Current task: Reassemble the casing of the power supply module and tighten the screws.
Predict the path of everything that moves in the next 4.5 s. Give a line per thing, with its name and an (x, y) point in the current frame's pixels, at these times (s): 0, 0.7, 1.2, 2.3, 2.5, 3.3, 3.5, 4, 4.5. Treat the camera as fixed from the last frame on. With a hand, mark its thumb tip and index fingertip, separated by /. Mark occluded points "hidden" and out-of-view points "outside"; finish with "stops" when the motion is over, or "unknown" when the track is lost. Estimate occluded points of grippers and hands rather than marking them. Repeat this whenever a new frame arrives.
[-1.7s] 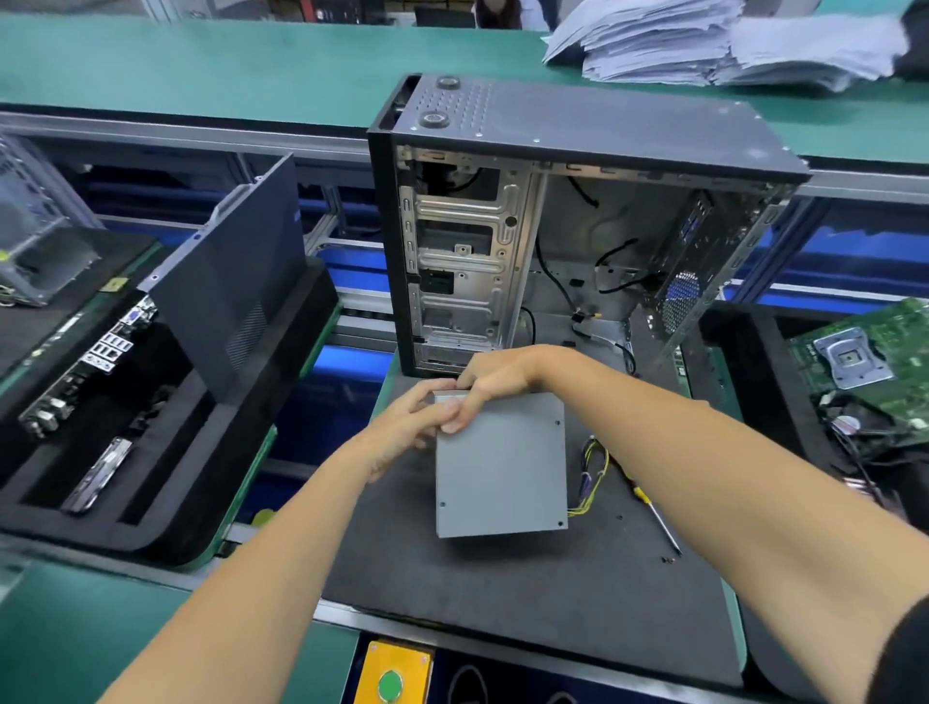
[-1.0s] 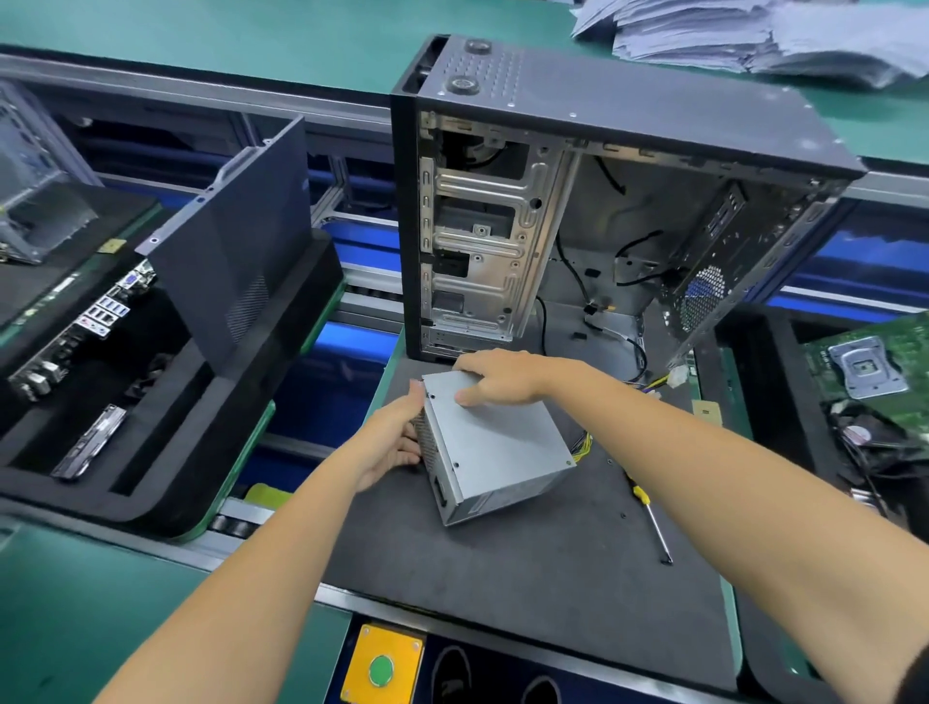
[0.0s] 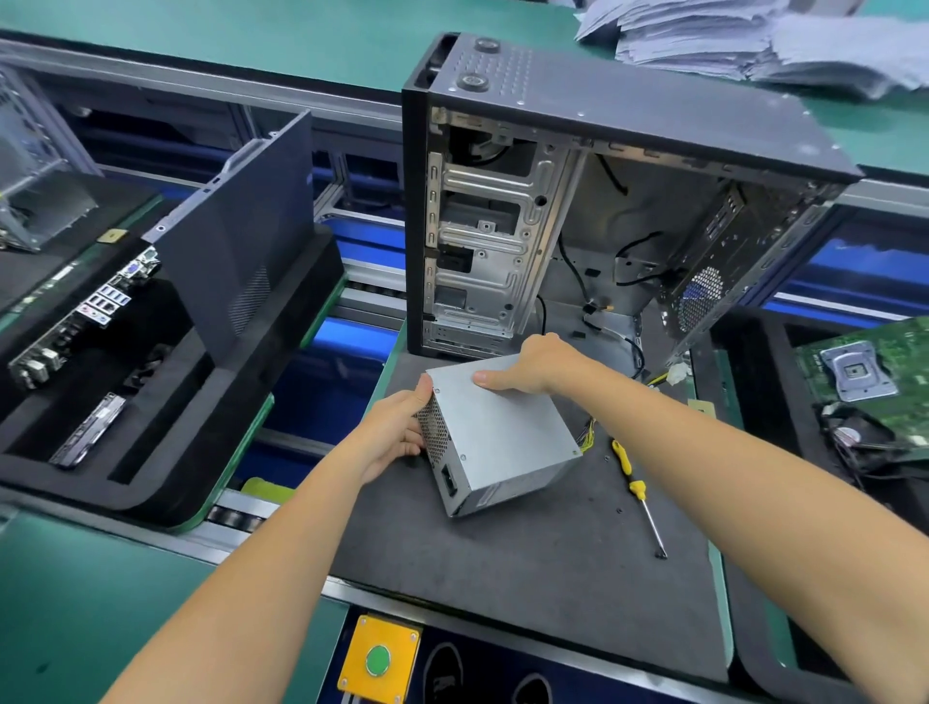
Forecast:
gray metal power supply module: (501, 434) (502, 433) (500, 434) (496, 427) (496, 426) (482, 435) (485, 435) (487, 437) (488, 425)
left hand: (434, 371)/(441, 405) (432, 374)/(436, 405) (427, 395)/(430, 406) (429, 369)/(437, 383) (427, 357)/(438, 374) (427, 377)/(429, 402) (428, 379)/(426, 402) (425, 374)/(436, 400) (430, 393)/(423, 417)
right hand: (471, 370)/(529, 376) (484, 352)/(536, 343) (523, 341)/(525, 360) (527, 339)/(517, 350) (529, 338)/(520, 351) (500, 345)/(520, 353) (510, 354)/(531, 375) (528, 466)/(509, 396) (569, 412)/(528, 366)

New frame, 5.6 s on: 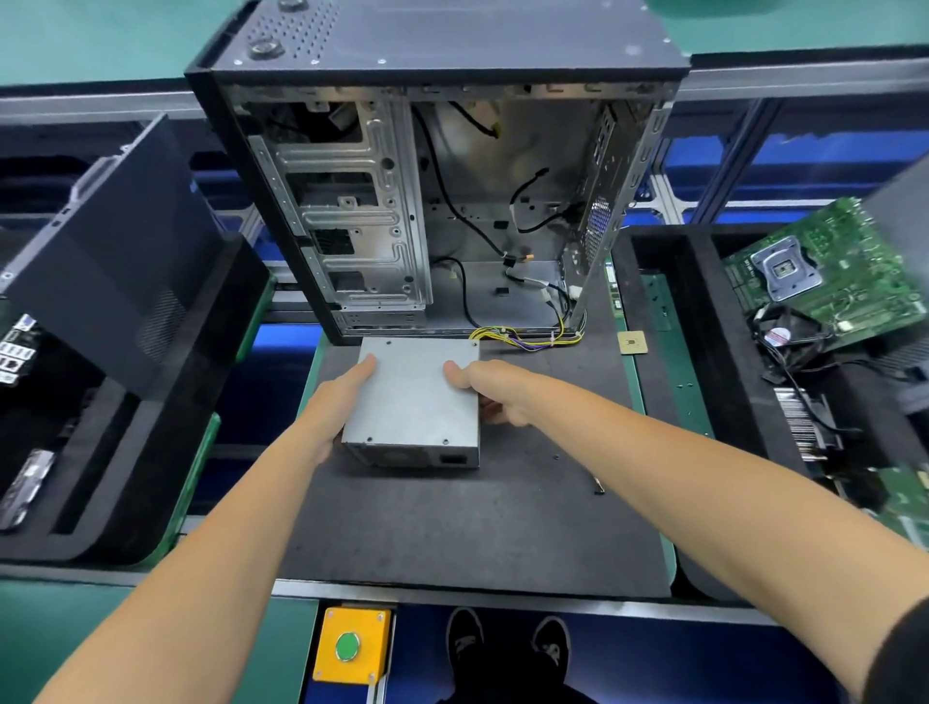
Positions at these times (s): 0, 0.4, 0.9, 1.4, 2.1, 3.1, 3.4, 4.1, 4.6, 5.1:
gray metal power supply module: (415, 399) (415, 400) (418, 398) (423, 394) stops
left hand: (377, 359)/(386, 377) (372, 359)/(383, 372) (359, 351)/(356, 374) (360, 348)/(366, 381) (366, 354)/(362, 388) (370, 333)/(360, 368) (369, 332)/(361, 370) (369, 325)/(375, 349) stops
right hand: (443, 365)/(452, 385) (441, 365)/(458, 383) (447, 353)/(468, 371) (448, 350)/(449, 383) (455, 338)/(481, 375) (458, 316)/(473, 347) (457, 313)/(476, 349) (455, 314)/(474, 351) (460, 319)/(467, 354) (458, 315)/(467, 363)

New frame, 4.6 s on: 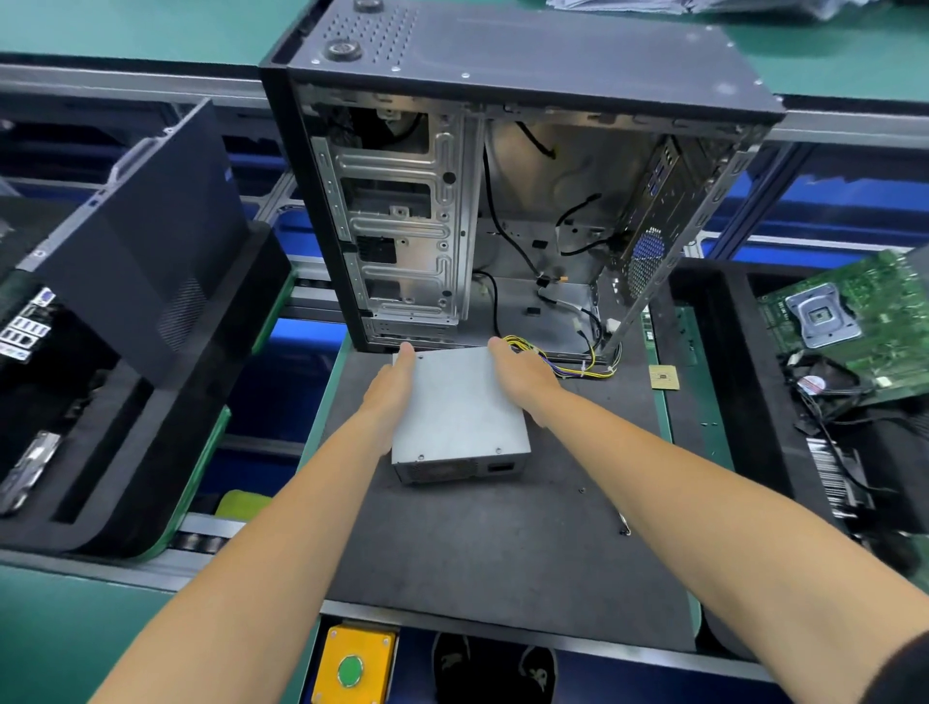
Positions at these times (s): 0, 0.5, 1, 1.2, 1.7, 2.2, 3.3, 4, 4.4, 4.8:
left hand: (407, 339)/(395, 363) (404, 341)/(394, 360) (405, 341)/(393, 375) (406, 342)/(375, 377) (410, 330)/(397, 363) (405, 329)/(408, 365) (397, 349)/(399, 373) (396, 353)/(406, 366) (393, 355)/(402, 369) (408, 352)/(401, 374)
right hand: (495, 340)/(497, 376) (494, 335)/(498, 385) (490, 330)/(495, 383) (485, 350)/(495, 378) (472, 354)/(494, 379) (483, 349)/(503, 378) (474, 357)/(491, 389) (455, 374)/(465, 381) (454, 376)/(467, 383) (457, 370)/(474, 378)

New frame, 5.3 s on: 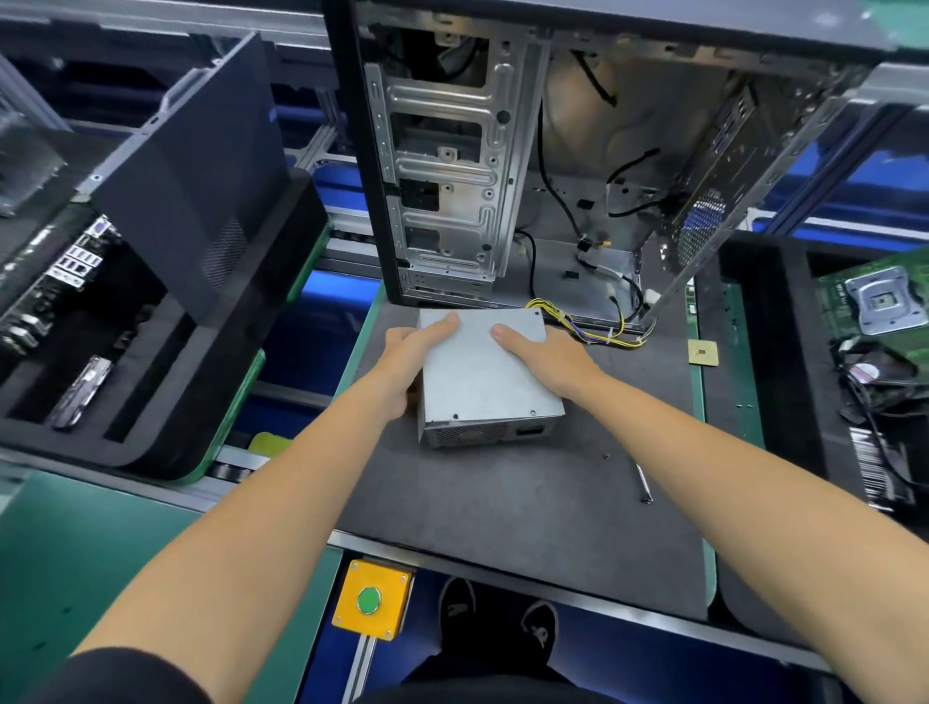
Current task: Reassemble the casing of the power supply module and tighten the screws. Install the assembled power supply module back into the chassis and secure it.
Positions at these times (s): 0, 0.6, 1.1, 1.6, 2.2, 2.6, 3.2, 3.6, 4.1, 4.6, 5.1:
yellow and black screwdriver: (640, 476) (640, 476) hidden hidden hidden (626, 435) (660, 402) (648, 399) (662, 335) (518, 210) (476, 218)
left hand: (463, 315)/(443, 334) (453, 329)/(424, 347) (441, 318)/(423, 350) (445, 313)/(443, 320) (469, 308)/(460, 311) (506, 315)/(511, 299) (613, 455)/(611, 433) (608, 448)/(612, 448) (620, 383)/(622, 396) (476, 297)/(476, 291) (469, 295)/(469, 287)
right hand: (494, 324)/(499, 339) (491, 327)/(503, 342) (506, 318)/(519, 342) (506, 310)/(523, 314) (530, 319)/(540, 347) (591, 384)/(622, 382) (653, 357)/(666, 359) (640, 358)/(650, 360) (654, 285)/(676, 304) (519, 160)/(536, 177) (468, 185)/(484, 189)

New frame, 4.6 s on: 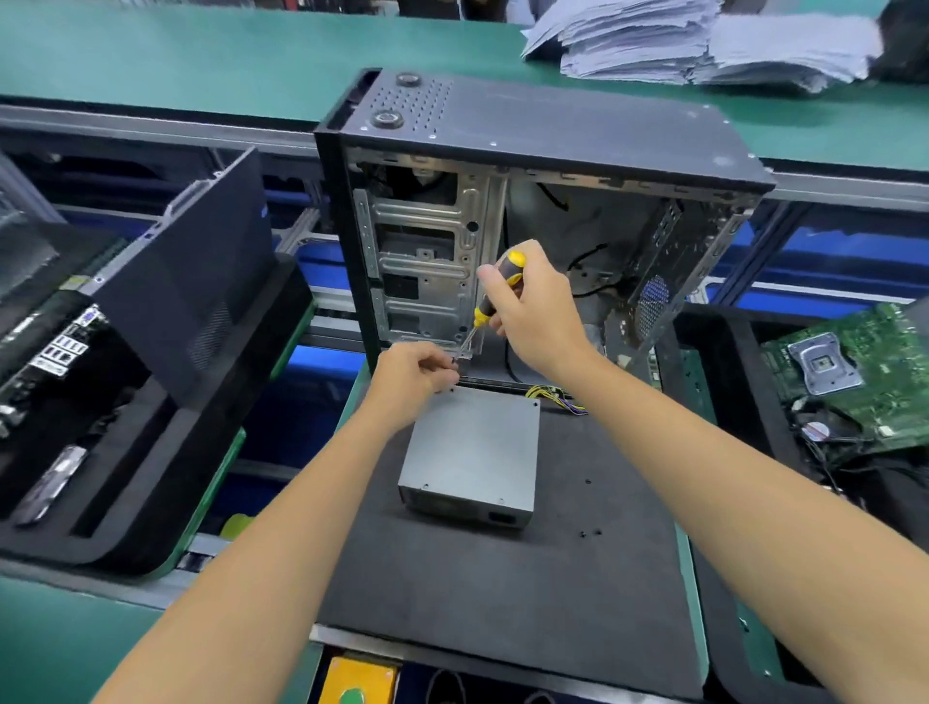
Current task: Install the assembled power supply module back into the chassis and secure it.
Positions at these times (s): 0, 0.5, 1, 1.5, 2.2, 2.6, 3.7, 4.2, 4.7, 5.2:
yellow and black screwdriver: (486, 308) (445, 308) (444, 321) (448, 327) (444, 337) (450, 336) (451, 339) (453, 338) (468, 330) (505, 337)
small black screw: (454, 364) (447, 369) (451, 381) (452, 385) (450, 384) (450, 386) (451, 388) (453, 387) hidden hidden
left hand: (454, 376)/(454, 370) (448, 374)/(447, 367) (458, 386)/(460, 374) (450, 386)/(454, 379) (448, 386)/(450, 380) (444, 386)/(450, 374) (443, 393)/(451, 387) (448, 387)/(458, 381) (441, 381)/(457, 375) (455, 382)/(453, 386)
right hand: (486, 263)/(501, 276) (442, 282)/(457, 284) (434, 300)/(453, 298) (435, 317)/(440, 307) (429, 323)/(451, 318) (447, 315)/(458, 315) (436, 329)/(456, 325) (433, 336)/(452, 334) (454, 314)/(473, 319) (491, 324)/(509, 326)

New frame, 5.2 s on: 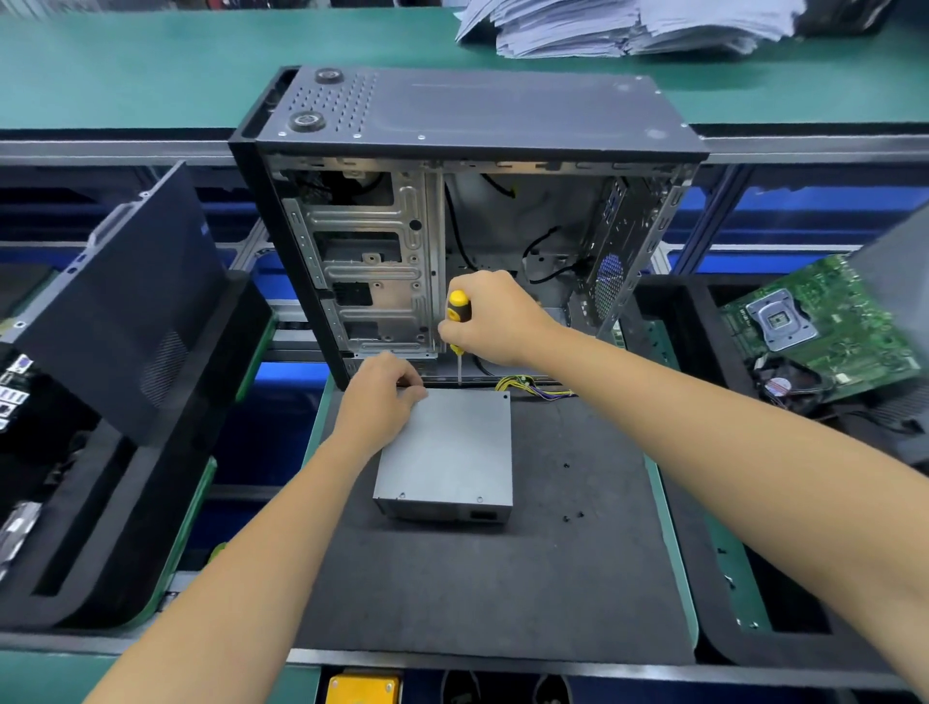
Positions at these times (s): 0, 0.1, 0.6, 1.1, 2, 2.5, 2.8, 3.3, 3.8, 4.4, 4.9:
yellow and black screwdriver: (459, 337) (458, 338) (453, 345) (428, 327) (428, 383) (433, 382) (434, 382) (431, 305) (418, 315) (423, 318) (432, 318)
left hand: (423, 384)/(420, 389) (421, 385)/(419, 390) (405, 391)/(417, 391) (405, 367)/(416, 366) (380, 389)/(391, 386) (386, 368)/(410, 359) (407, 373)/(413, 368) (398, 354)/(404, 365) (397, 378)/(402, 362) (397, 373)/(405, 357) (403, 372)/(415, 359)
right hand: (448, 323)/(467, 323) (449, 325)/(467, 325) (444, 332)/(462, 331) (423, 336)/(437, 338) (423, 428)/(442, 391) (421, 428)/(442, 392) (421, 428)/(442, 390) (405, 299)/(429, 312) (410, 276)/(430, 296) (415, 277)/(431, 297) (424, 279)/(439, 300)

